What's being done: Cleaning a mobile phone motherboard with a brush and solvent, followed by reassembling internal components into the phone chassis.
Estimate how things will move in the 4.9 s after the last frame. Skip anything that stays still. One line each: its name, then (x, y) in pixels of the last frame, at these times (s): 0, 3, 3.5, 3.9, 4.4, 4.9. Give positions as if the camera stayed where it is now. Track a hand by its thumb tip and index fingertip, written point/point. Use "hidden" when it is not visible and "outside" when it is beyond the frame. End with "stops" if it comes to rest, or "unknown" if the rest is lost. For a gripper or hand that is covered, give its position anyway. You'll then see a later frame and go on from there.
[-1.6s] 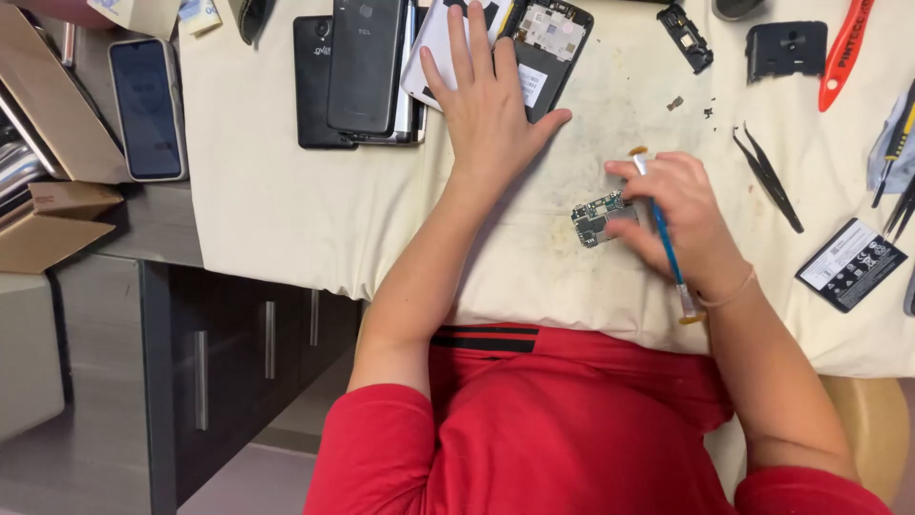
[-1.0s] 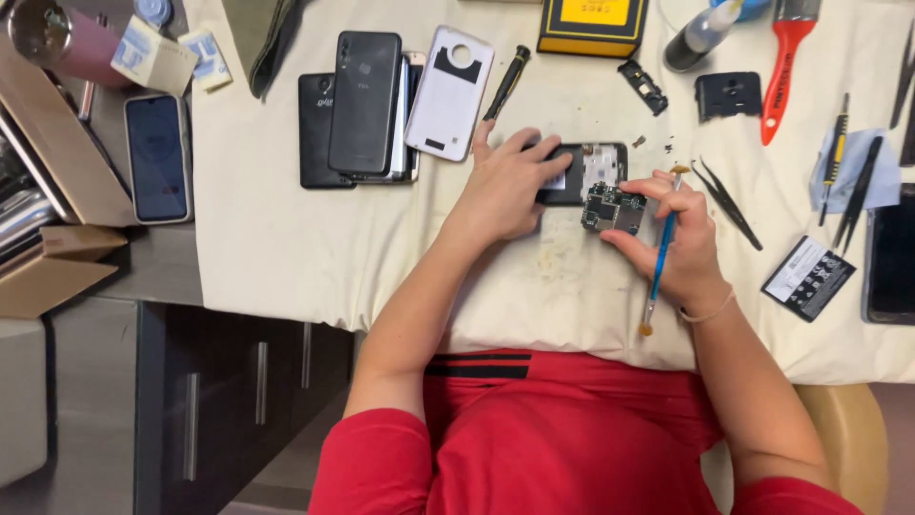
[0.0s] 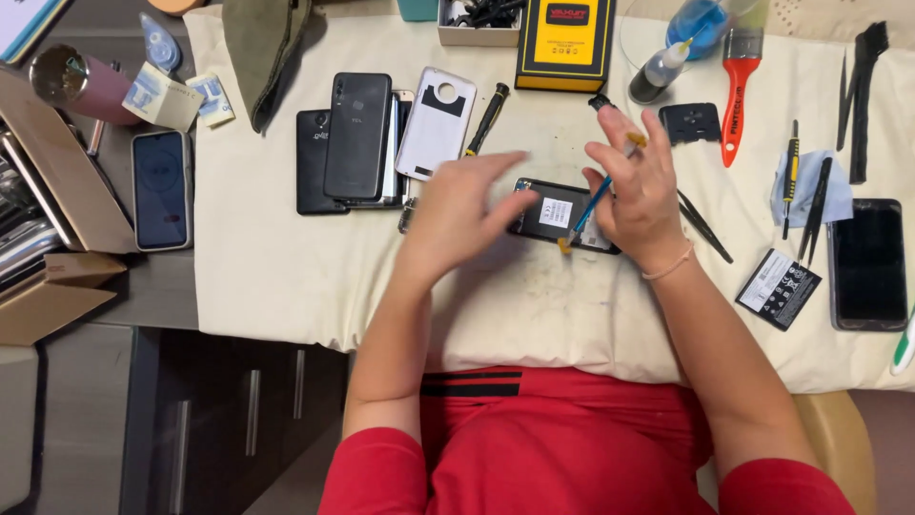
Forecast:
open black phone chassis: (566, 216) (566, 216) (566, 216) (566, 216) (538, 212) (562, 201)
blue double-ended brush: (600, 193) (572, 182) (536, 130) (614, 188) (705, 179) (677, 154)
small solvent dropper bottle: (658, 73) (688, 86) hidden hidden hidden hidden
left hand: (533, 193)/(525, 155) (563, 191)/(571, 177) (543, 171)/(516, 116) (609, 246)/(591, 157) (530, 249)/(532, 187) (574, 207)/(576, 166)
right hand: (594, 165)/(592, 152) (717, 90)/(730, 48) unknown

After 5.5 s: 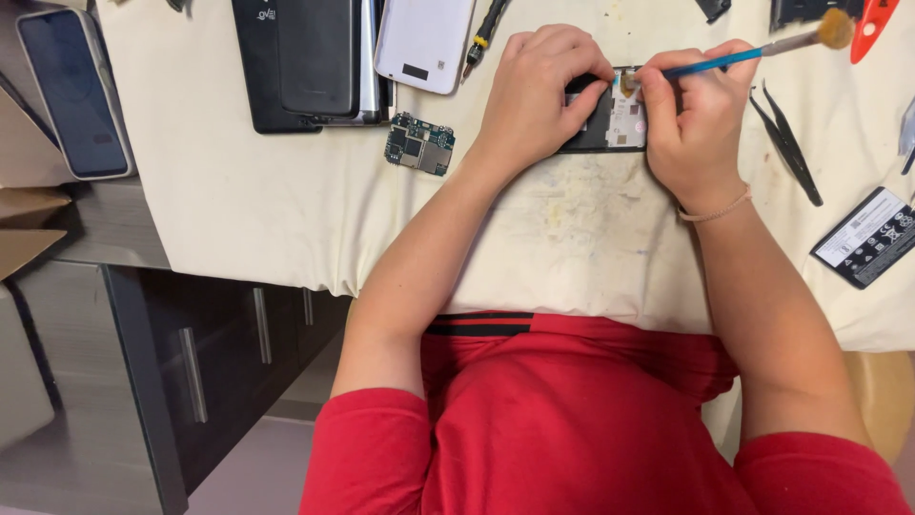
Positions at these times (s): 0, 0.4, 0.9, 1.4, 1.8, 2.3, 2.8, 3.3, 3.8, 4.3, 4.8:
blue double-ended brush: (729, 59) (722, 69) (705, 80) (730, 71) (727, 85) (708, 111) (705, 121) (725, 118) (726, 110) (728, 99) (748, 96)
right hand: (660, 67)/(643, 90) (660, 74)/(645, 93) (649, 75)/(637, 96) (671, 70)/(658, 92) (656, 93)/(646, 118) (648, 97)/(638, 113) (645, 108)/(634, 127) (658, 115)/(647, 133) (660, 105)/(649, 124) (667, 97)/(657, 124) (682, 99)/(673, 126)

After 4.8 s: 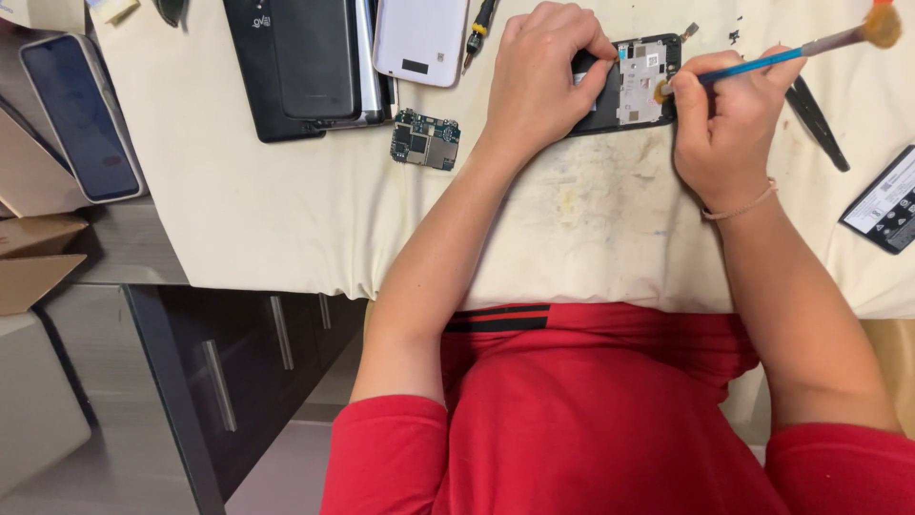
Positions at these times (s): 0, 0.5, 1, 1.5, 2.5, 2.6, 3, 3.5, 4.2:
blue double-ended brush: (765, 61) (752, 105) (779, 89) (804, 80) (787, 21) (789, 33) (806, 19) (810, 38) (790, 98)
right hand: (695, 71)/(686, 100) (683, 93)/(669, 114) (702, 94)/(690, 120) (724, 80)/(703, 98) (713, 33)/(691, 57) (715, 43)/(698, 64) (731, 36)/(710, 53) (730, 49)/(702, 71) (711, 107)/(690, 124)

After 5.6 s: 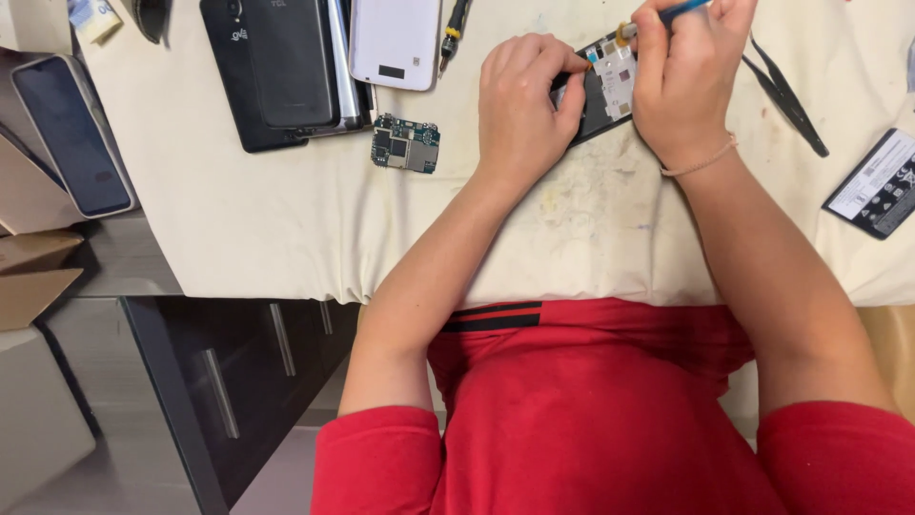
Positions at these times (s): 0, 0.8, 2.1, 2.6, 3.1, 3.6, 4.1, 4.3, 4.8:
blue double-ended brush: (689, 6) outside (685, 54) (693, 28) (637, 70) (639, 80) (651, 80) (667, 58) (691, 66)
left hand: (572, 74)/(580, 71) (574, 62)/(568, 34) (551, 76)/(536, 2) (550, 92)/(526, 55) (549, 89)/(522, 57) (546, 87)/(523, 51) stops
right hand: (650, 14)/(638, 38) (662, 7)/(643, 33) (618, 60)/(597, 80) (624, 50)/(610, 72) (585, 80)/(578, 102) (581, 79)/(576, 94) (589, 88)/(578, 104) (617, 51)/(601, 68) (623, 59)/(604, 83)

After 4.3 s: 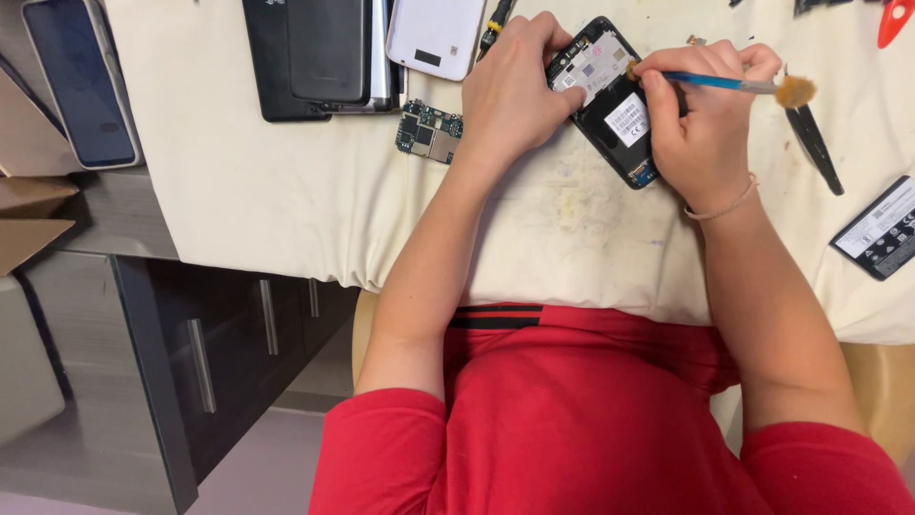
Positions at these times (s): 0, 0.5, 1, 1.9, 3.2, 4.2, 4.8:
blue double-ended brush: (708, 80) (730, 90) (750, 80) (716, 160) (674, 127) (746, 119) (782, 142)
left hand: (576, 93)/(561, 57) (575, 93)/(560, 56) (575, 91)/(560, 55) (575, 92)/(560, 58) (571, 89)/(562, 52) (570, 91)/(560, 54) (570, 96)/(556, 32)
right hand: (659, 67)/(640, 82) (664, 76)/(641, 97) (687, 85)/(667, 108) (662, 145)/(650, 163) (619, 121)/(609, 135) (693, 114)/(669, 137) (709, 121)/(682, 140)

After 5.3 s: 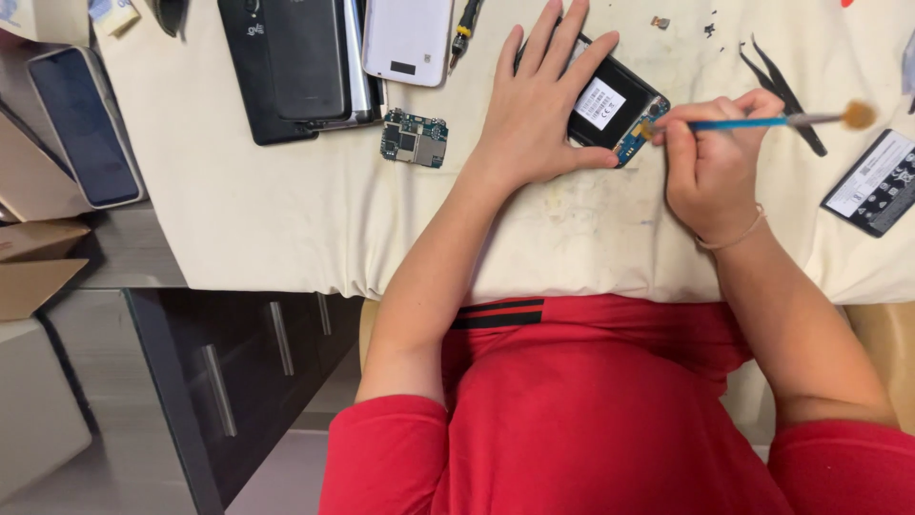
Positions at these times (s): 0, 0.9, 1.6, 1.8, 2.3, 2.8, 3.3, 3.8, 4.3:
open black phone chassis: (589, 89) (590, 90) (589, 93) (591, 93) (594, 91) (592, 92) (588, 104) (572, 72) (587, 72)
blue double-ended brush: (743, 123) (780, 83) (727, 125) (721, 127) (716, 139) (705, 153) (743, 114) (758, 102) (731, 101)
black curved tweezers: (786, 97) (786, 97) (786, 97) (786, 97) (786, 97) (786, 97) (786, 97) (786, 97) (811, 70)
left hand: (619, 164)/(615, 36) (618, 166)/(612, 38) (613, 175)/(613, 42) (614, 174)/(614, 43) (613, 174)/(613, 42) (615, 173)/(613, 42) (610, 165)/(591, 60) (595, 60)/(564, 58) (544, 1)/outside
right hand: (684, 114)/(657, 140) (707, 88)/(678, 112) (667, 123)/(645, 139) (660, 129)/(639, 145) (654, 135)/(634, 148) (652, 137)/(633, 155) (730, 136)/(755, 184) (776, 73)/(788, 81) (805, 88)/(829, 68)

